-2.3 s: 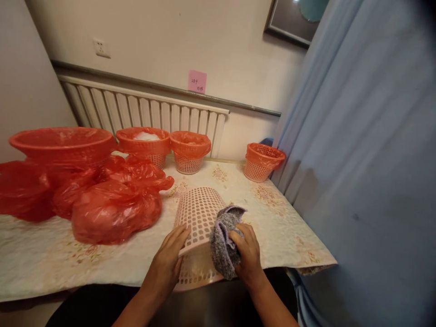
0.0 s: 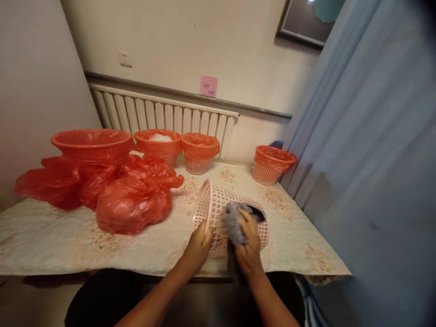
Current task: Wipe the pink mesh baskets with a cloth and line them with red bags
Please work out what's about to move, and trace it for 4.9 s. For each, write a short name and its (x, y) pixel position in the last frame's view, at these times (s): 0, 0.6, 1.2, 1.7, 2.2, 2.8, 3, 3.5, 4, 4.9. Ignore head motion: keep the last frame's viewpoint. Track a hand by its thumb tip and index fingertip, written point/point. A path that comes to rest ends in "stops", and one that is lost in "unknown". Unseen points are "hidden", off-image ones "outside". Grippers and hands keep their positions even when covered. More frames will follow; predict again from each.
pink mesh basket: (228, 218) (225, 217) (229, 216) (228, 217) (229, 222) (228, 224) (227, 226) (219, 227) stops
gray cleaning cloth: (236, 230) (230, 216) (254, 227) (237, 220) (209, 218) (263, 236) (260, 239) (229, 237) (206, 229) (216, 249)
left hand: (212, 229)/(216, 229) (211, 228)/(211, 233) (209, 227)/(209, 234) (207, 228)/(207, 236) (203, 236)/(207, 242) (207, 246)/(207, 253) (210, 242)/(210, 243) (212, 234)/(215, 226) (205, 245)/(209, 243) (212, 256)/(219, 247)
right hand: (236, 233)/(232, 220) (228, 205)/(223, 194) (266, 213)/(266, 202) (240, 215)/(239, 203) (214, 215)/(207, 204) (271, 222)/(268, 215) (270, 229)/(269, 220) (226, 244)/(228, 232) (211, 224)/(206, 213) (214, 259)/(217, 241)

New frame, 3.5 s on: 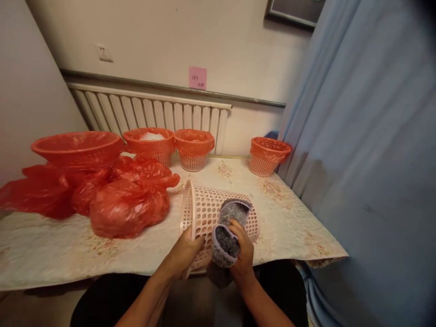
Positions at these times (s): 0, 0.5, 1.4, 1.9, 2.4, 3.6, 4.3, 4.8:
pink mesh basket: (217, 224) (215, 221) (215, 224) (213, 225) (213, 223) (215, 226) (213, 231) (213, 234)
gray cleaning cloth: (228, 233) (203, 227) (215, 246) (210, 223) (215, 226) (208, 238) (220, 230) (254, 224)
left hand: (210, 232)/(213, 223) (204, 243)/(208, 240) (212, 254)/(218, 243) (212, 267)/(218, 253) (220, 241)/(217, 239) (216, 262)/(222, 248) (225, 253)/(225, 232) (225, 267)/(231, 233)
right hand: (225, 241)/(227, 228) (209, 222)/(203, 211) (214, 256)/(216, 239) (209, 210)/(206, 201) (215, 217)/(211, 207) (210, 235)/(205, 225) (219, 224)/(216, 211) (255, 207)/(253, 201)

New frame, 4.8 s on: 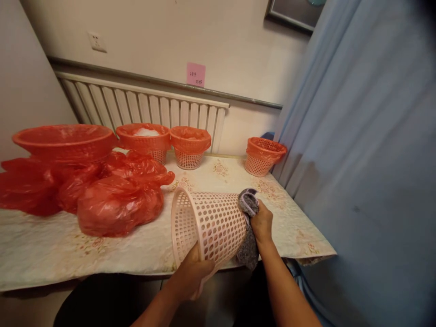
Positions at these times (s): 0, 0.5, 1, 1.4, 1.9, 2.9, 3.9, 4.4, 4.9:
pink mesh basket: (208, 233) (210, 221) (206, 225) (204, 227) (207, 226) (203, 216) (208, 219) (207, 213) (207, 214)
gray cleaning cloth: (249, 223) (215, 254) (203, 231) (232, 227) (242, 232) (240, 214) (199, 233) (207, 206) (243, 219)
left hand: (219, 266)/(225, 232) (215, 254)/(219, 225) unknown
right hand: (250, 207)/(248, 201) (218, 253)/(217, 239) (202, 222)/(199, 208) (232, 199)/(227, 195) (246, 221)/(248, 210) (243, 191)/(240, 188) (200, 232)/(195, 222) (204, 190)/(201, 182) (246, 200)/(245, 195)

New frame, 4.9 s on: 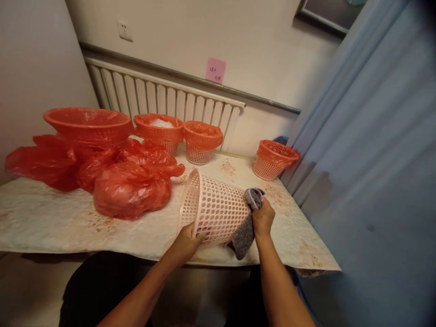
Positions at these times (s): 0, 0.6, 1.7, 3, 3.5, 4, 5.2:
gray cleaning cloth: (249, 220) (204, 222) (248, 222) (236, 220) (246, 220) (241, 216) (246, 223)
right hand: (254, 201)/(253, 196) (206, 224)/(204, 210) (253, 204)/(253, 196) (240, 200)/(236, 190) (251, 202)/(249, 194) (246, 199)/(245, 192) (255, 210)/(256, 201)

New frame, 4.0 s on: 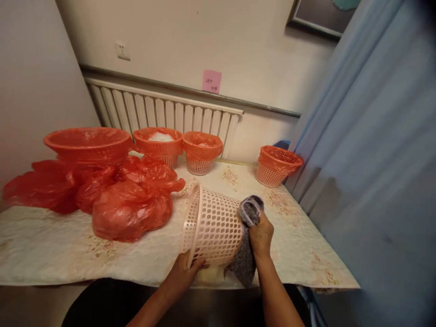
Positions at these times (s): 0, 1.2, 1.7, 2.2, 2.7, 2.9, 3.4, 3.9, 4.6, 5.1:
pink mesh basket: (214, 227) (215, 227) (219, 228) (222, 234) (218, 235) (218, 236) (217, 232) (218, 233) (216, 232) (217, 238)
gray cleaning cloth: (247, 235) (252, 243) (232, 243) (220, 240) (256, 248) (255, 246) (232, 236) (209, 244) (255, 246) (220, 247)
left hand: (207, 255)/(210, 255) (210, 253)/(213, 251) (218, 253)/(222, 250) (221, 259)/(222, 260) (218, 258)/(221, 251) (218, 271)/(222, 263) (214, 266)/(219, 263) (208, 258)/(212, 253) (210, 262)/(217, 251) (215, 268)/(221, 262)
right hand: (251, 215)/(249, 208) (261, 228)/(261, 216) (233, 241)/(234, 228) (223, 238)/(217, 228) (264, 230)/(264, 218) (263, 229)/(262, 217) (234, 233)/(234, 220) (211, 243)/(206, 232) (261, 236)/(264, 224) (220, 249)/(218, 236)

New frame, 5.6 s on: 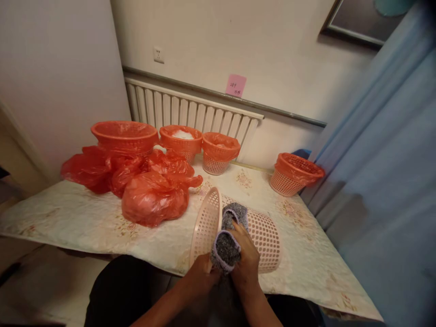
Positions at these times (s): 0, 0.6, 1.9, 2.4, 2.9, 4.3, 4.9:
gray cleaning cloth: (228, 242) (259, 248) (224, 237) (223, 229) (223, 246) (225, 246) (267, 248)
right hand: (229, 243)/(225, 232) (267, 238)/(267, 224) (224, 241)/(222, 223) (226, 228)/(223, 212) (227, 252)/(221, 235) (230, 247)/(223, 234) (276, 237)/(276, 224)

